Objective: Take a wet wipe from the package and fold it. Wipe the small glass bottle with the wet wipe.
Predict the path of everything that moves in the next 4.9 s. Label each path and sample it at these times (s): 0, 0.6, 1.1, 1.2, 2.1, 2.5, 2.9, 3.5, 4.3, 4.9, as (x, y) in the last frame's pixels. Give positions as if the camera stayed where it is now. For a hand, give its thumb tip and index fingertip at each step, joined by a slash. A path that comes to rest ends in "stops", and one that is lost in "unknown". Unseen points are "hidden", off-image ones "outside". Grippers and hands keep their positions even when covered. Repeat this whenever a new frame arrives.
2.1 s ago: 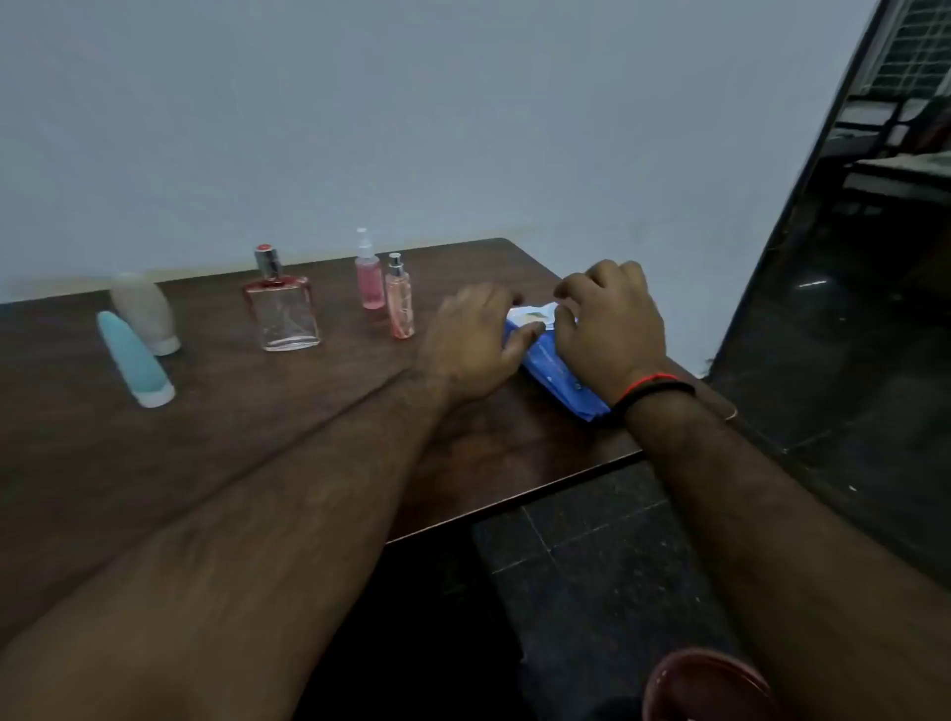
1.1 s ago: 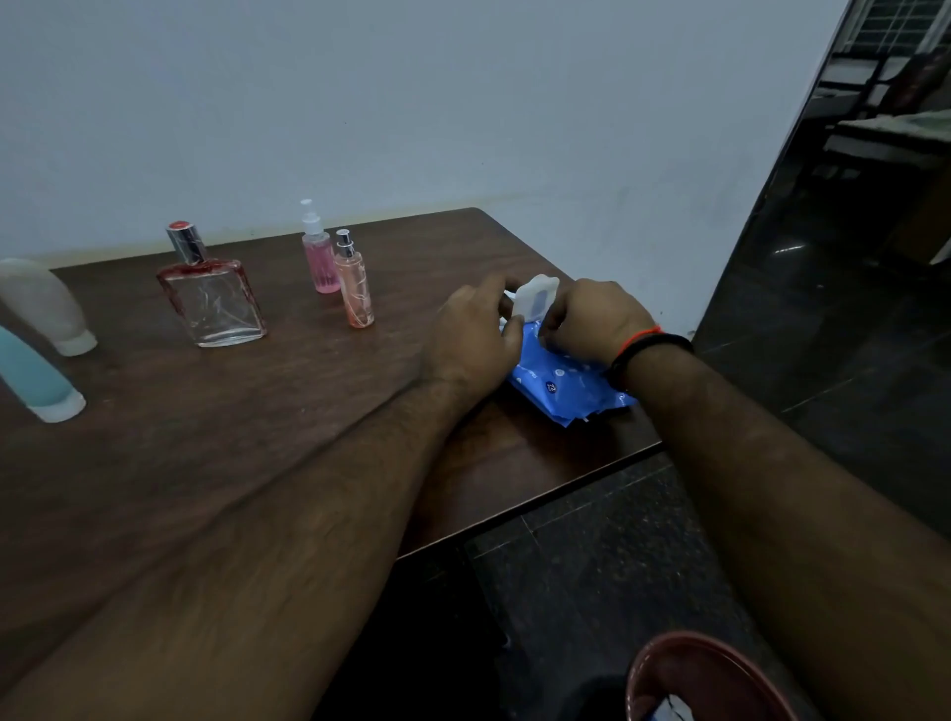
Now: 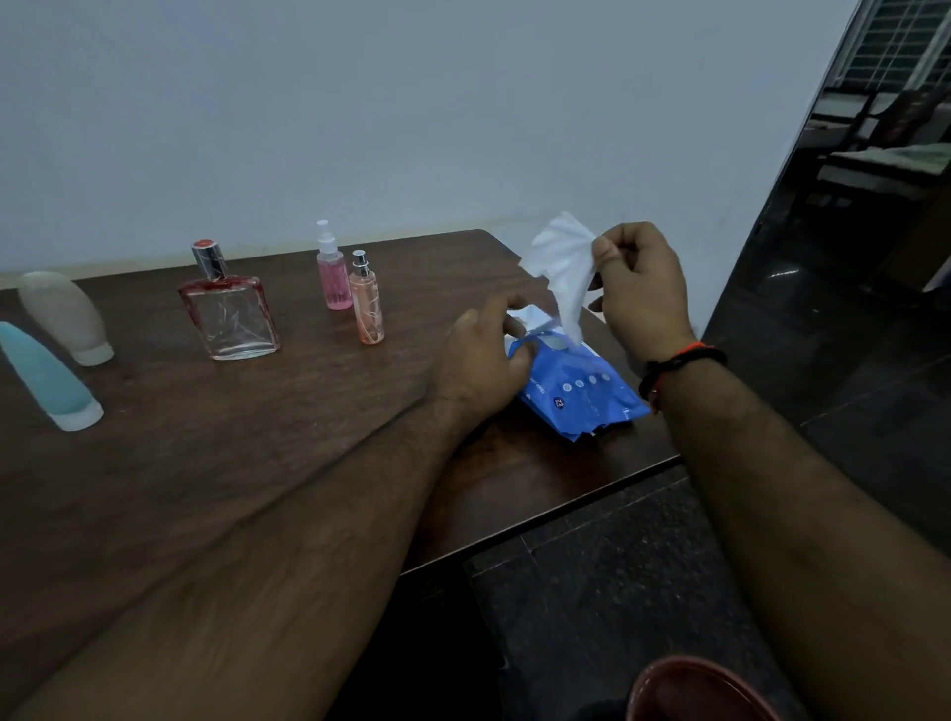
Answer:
white wet wipe: (563, 260) (425, 302) (262, 344) (249, 344) (264, 344) (291, 372) (294, 367) (299, 374) (375, 329) (405, 314)
small peach glass bottle: (367, 300) (367, 300) (367, 300) (367, 300) (367, 300) (367, 300) (367, 300) (367, 300) (367, 300) (347, 301)
left hand: (534, 342)/(524, 302) (408, 284)/(413, 292) (245, 303)/(258, 305) (227, 303)/(241, 305) (260, 353)/(240, 314) (270, 356)/(277, 337) (257, 356)/(268, 348) (286, 363)/(271, 339) (329, 302)/(318, 289) (365, 312)/(348, 287)
right hand: (601, 241)/(599, 249) (448, 268)/(448, 280) (272, 326)/(267, 323) (270, 331)/(259, 329) (277, 354)/(277, 327) (307, 356)/(283, 343) (322, 346)/(294, 342) (302, 361)/(317, 324) (376, 320)/(378, 313) (413, 305)/(425, 301)

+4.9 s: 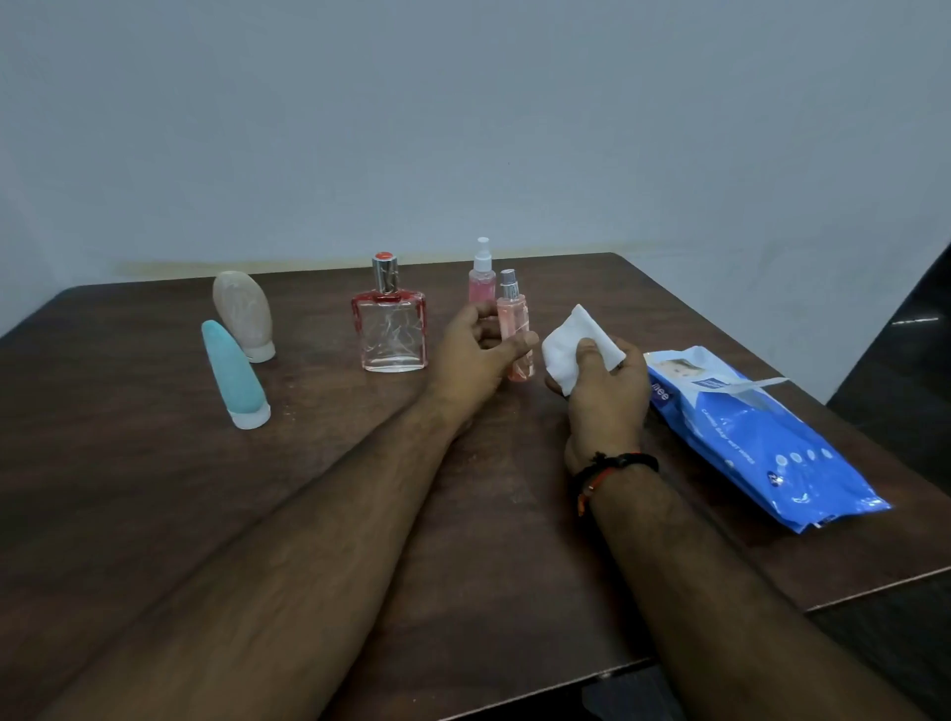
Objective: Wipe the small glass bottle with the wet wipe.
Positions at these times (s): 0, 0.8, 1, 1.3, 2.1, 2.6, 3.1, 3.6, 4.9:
white wet wipe: (575, 346) (389, 352) (376, 366) (370, 401) (359, 398) (406, 369) (381, 417) (361, 395) (417, 363)
small peach glass bottle: (514, 326) (382, 399) (375, 408) (341, 365) (330, 365) (364, 398) (340, 376) (330, 359) (375, 389)
left hand: (532, 340)/(515, 311) (379, 360)/(407, 361) (357, 348)/(398, 357) (339, 335)/(366, 339) (359, 341)/(369, 348) (367, 345)/(373, 349) (341, 335)/(356, 341) (362, 337)/(367, 343) (357, 348)/(384, 328)
right hand: (586, 338)/(599, 334) (411, 385)/(392, 338) (406, 394)/(378, 351) (409, 418)/(375, 403) (404, 422)/(365, 401) (449, 380)/(421, 357) (413, 418)/(390, 412) (399, 419)/(370, 394) (466, 366)/(439, 334)

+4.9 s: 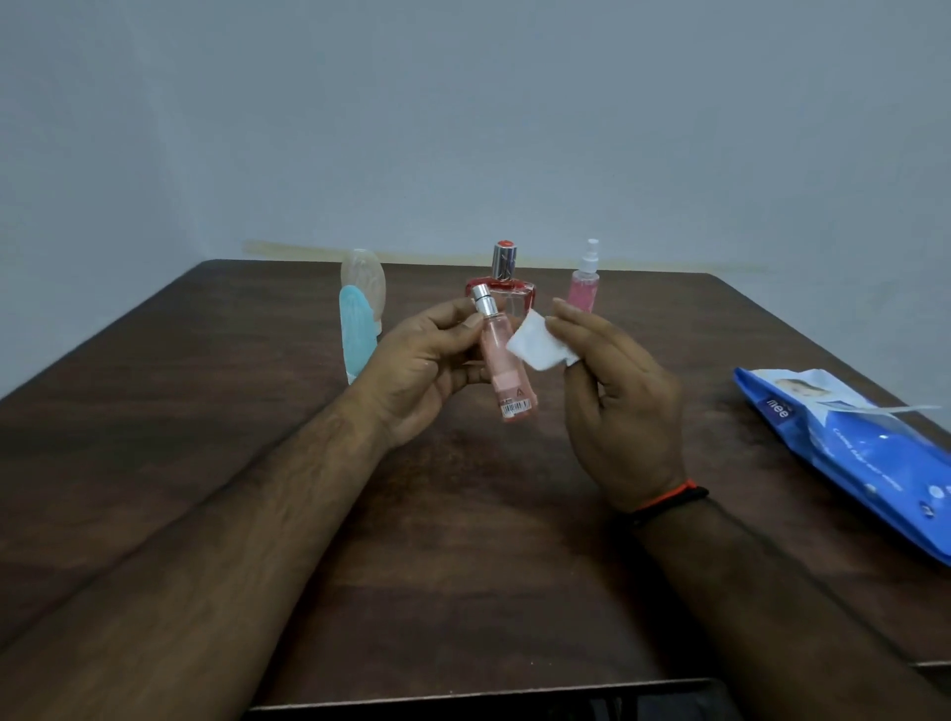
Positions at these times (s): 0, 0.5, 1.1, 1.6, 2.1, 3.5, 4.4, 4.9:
white wet wipe: (538, 342) (497, 351) (480, 368) (487, 363) (496, 357) (510, 351) (508, 345) (514, 340)
small peach glass bottle: (504, 358) (488, 328) (459, 340) (473, 334) (481, 335) (474, 312) (485, 322) (476, 322)
left hand: (477, 324)/(502, 308) (482, 336)/(499, 324) (463, 309)/(464, 323) (488, 324)/(491, 337) (454, 305)/(478, 295) (438, 278)/(462, 261) (484, 292)/(496, 284) (445, 266)/(463, 275)
right hand: (587, 350)/(563, 315) (518, 383)/(508, 336) (509, 409)/(481, 379) (510, 399)/(484, 363) (523, 386)/(506, 350) (519, 385)/(513, 336) (523, 386)/(510, 325) (541, 365)/(522, 324)

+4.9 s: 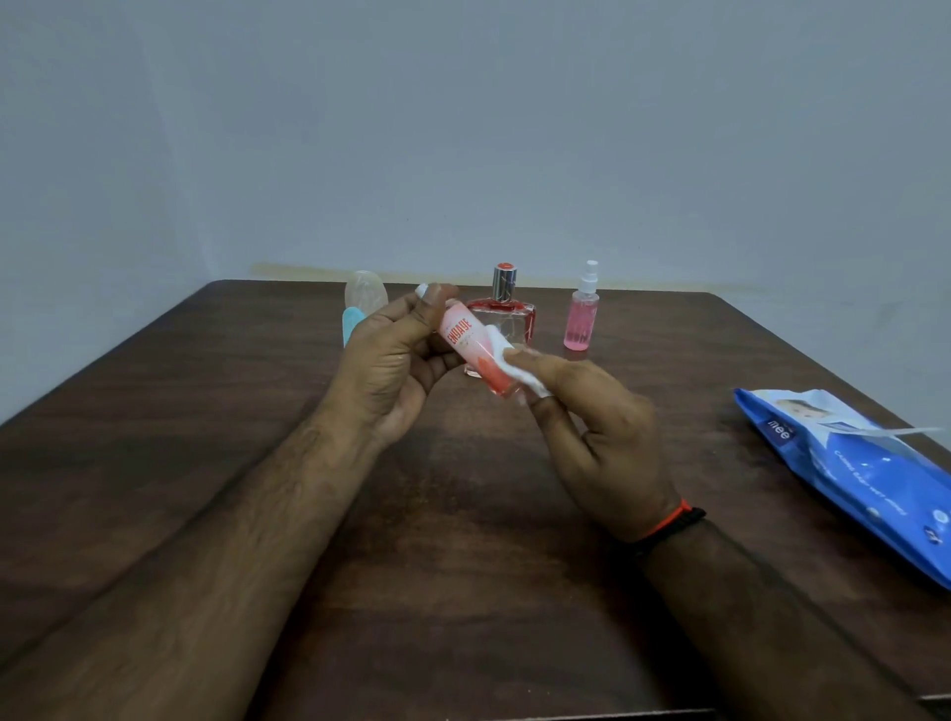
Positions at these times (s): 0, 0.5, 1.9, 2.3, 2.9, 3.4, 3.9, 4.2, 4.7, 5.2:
white wet wipe: (511, 361) (540, 364) (495, 382) (524, 361) (598, 329) (530, 341) (535, 333) (547, 337) (531, 350) (528, 340)
small peach glass bottle: (474, 343) (513, 379) (481, 385) (489, 371) (520, 372) (510, 370) (516, 367) (514, 357) (516, 351) (514, 346)
left hand: (444, 289)/(462, 298) (488, 325)/(503, 329) (493, 332)/(487, 340) (471, 328)/(471, 343) (520, 411)/(517, 363) (513, 405)/(511, 357) (520, 398)/(518, 352) (524, 387)/(512, 354) (517, 361)/(526, 341) (517, 358)/(521, 343)
right hand: (538, 387)/(519, 346) (557, 378)/(542, 333) (499, 411)/(493, 358) (533, 387)/(533, 355) (623, 335)/(611, 307) (557, 370)/(539, 330) (562, 369)/(547, 324) (582, 359)/(560, 322) (560, 389)/(539, 339) (553, 386)/(536, 335)

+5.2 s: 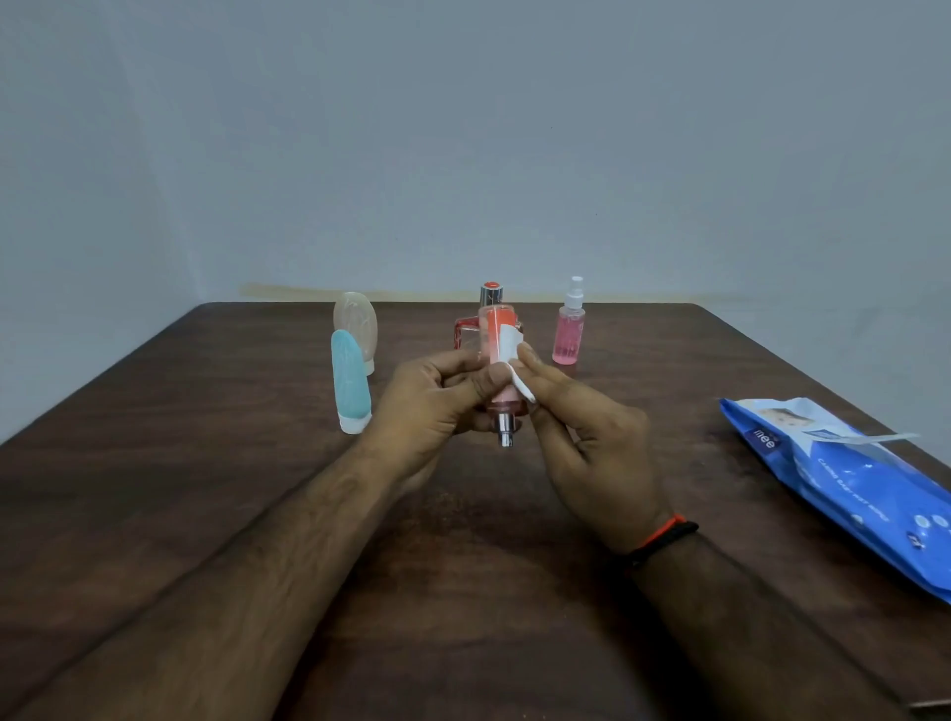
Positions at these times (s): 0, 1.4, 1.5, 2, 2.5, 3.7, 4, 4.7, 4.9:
white wet wipe: (514, 358) (523, 413) (525, 410) (548, 381) (522, 378) (507, 378) (495, 379) (521, 378) (520, 381)
small peach glass bottle: (501, 364) (487, 342) (482, 348) (517, 365) (499, 392) (501, 405) (497, 418) (499, 404) (492, 412)
left hand: (504, 376)/(508, 361) (499, 355)/(501, 338) (500, 357)/(496, 343) (523, 387)/(512, 337) (501, 404)/(508, 358) (517, 413)/(486, 356) (531, 425)/(486, 368) (540, 417)/(491, 344) (541, 423)/(501, 338)
right hand: (541, 403)/(522, 353) (520, 405)/(531, 390) (519, 410)/(531, 395) (561, 368)/(563, 351) (541, 392)/(535, 373) (528, 401)/(516, 364) (531, 403)/(506, 372) (548, 391)/(530, 360) (541, 393)/(513, 370)

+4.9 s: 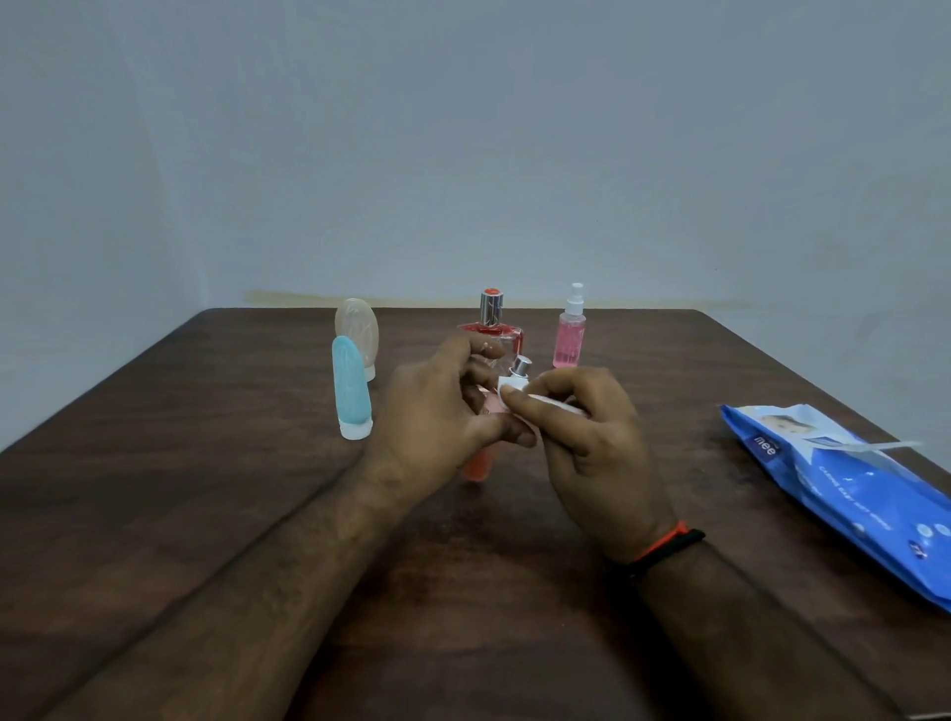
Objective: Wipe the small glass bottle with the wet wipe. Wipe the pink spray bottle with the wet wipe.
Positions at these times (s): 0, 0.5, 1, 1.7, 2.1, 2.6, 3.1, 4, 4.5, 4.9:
white wet wipe: (520, 389) (530, 394) (541, 409) (555, 412) (514, 401) (543, 406) (563, 392) (689, 401) stops
small peach glass bottle: (492, 421) (500, 406) (506, 413) (510, 428) (501, 431) (518, 425) (505, 414) (627, 380) stops
left hand: (541, 432)/(502, 347) (540, 406)/(498, 339) (538, 423)/(492, 354) (513, 411)/(510, 351) (538, 434)/(514, 343) (522, 423)/(517, 350) (509, 404)/(497, 347) (647, 379)/(627, 339) (638, 402)/(622, 365) (595, 351)/(582, 338)
right hand: (542, 402)/(513, 379) (547, 406)/(517, 378) (556, 400)/(537, 368) (550, 397)/(555, 375) (534, 407)/(532, 395) (558, 392)/(555, 378) (583, 375)/(578, 358) (705, 389)/(700, 387) (713, 394)/(698, 386) (715, 393)/(703, 385)

